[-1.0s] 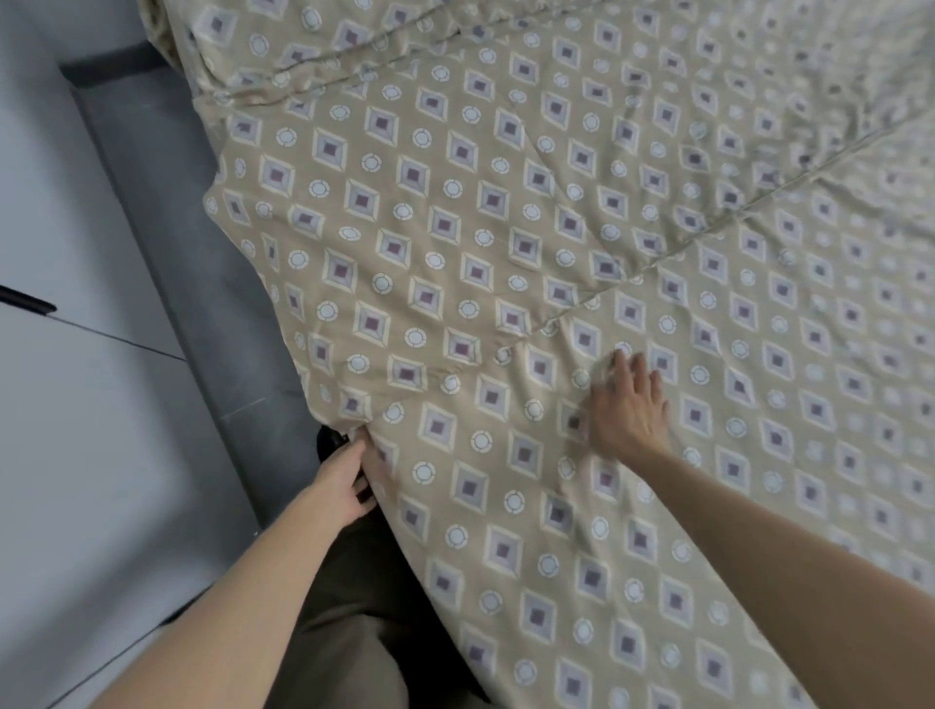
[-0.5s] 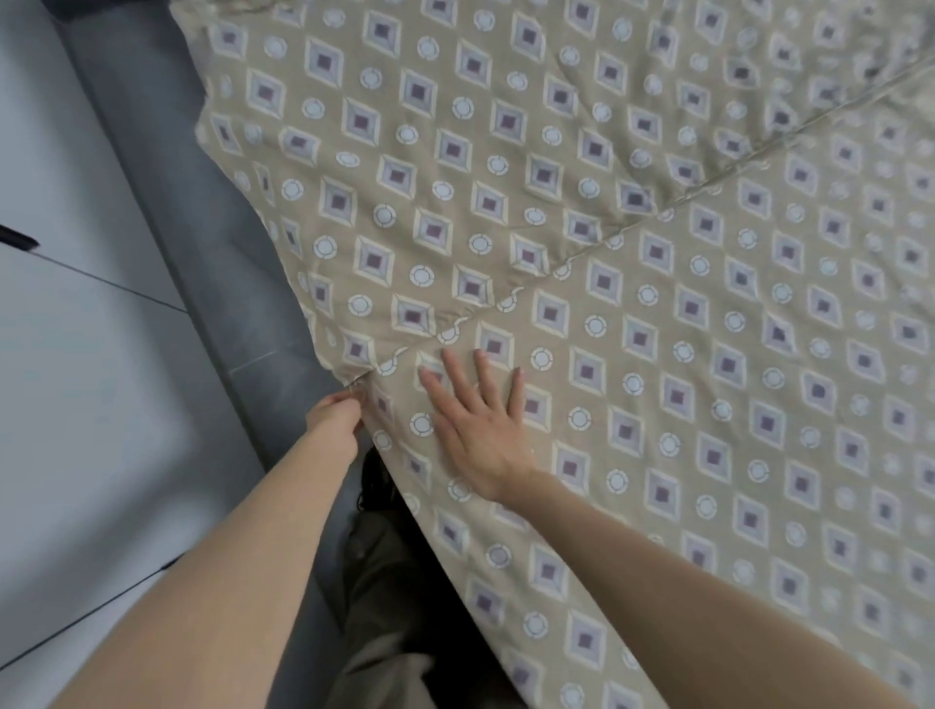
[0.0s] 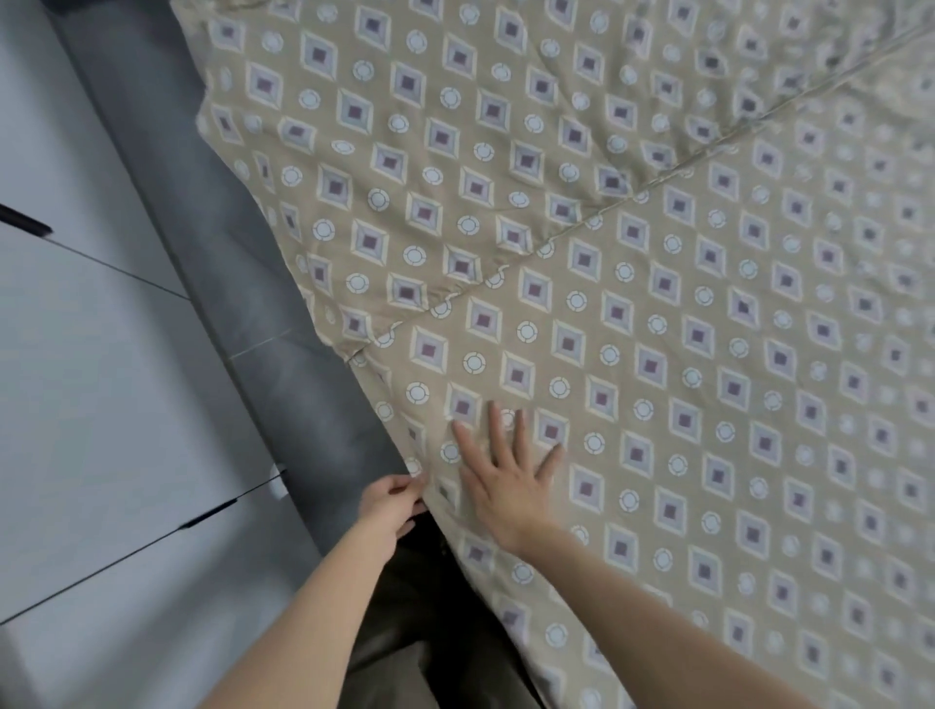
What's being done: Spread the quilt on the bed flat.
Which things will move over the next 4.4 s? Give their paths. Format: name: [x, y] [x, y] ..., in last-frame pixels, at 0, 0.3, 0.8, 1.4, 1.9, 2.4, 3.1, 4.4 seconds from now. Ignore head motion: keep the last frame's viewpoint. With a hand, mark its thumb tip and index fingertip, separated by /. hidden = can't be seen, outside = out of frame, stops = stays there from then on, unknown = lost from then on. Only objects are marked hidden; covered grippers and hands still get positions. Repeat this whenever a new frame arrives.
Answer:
beige diamond-patterned quilt: [628, 307] [684, 301] [740, 399] [785, 492] [794, 620] [863, 707] outside outside
left hand: [426, 477]/[424, 481] [430, 487]/[419, 484] [494, 581]/[488, 573] [499, 589]/[498, 593] outside outside outside outside
right hand: [466, 461]/[457, 415] [579, 471]/[568, 423] [645, 547]/[646, 496] [666, 669]/[661, 616] outside outside outside outside

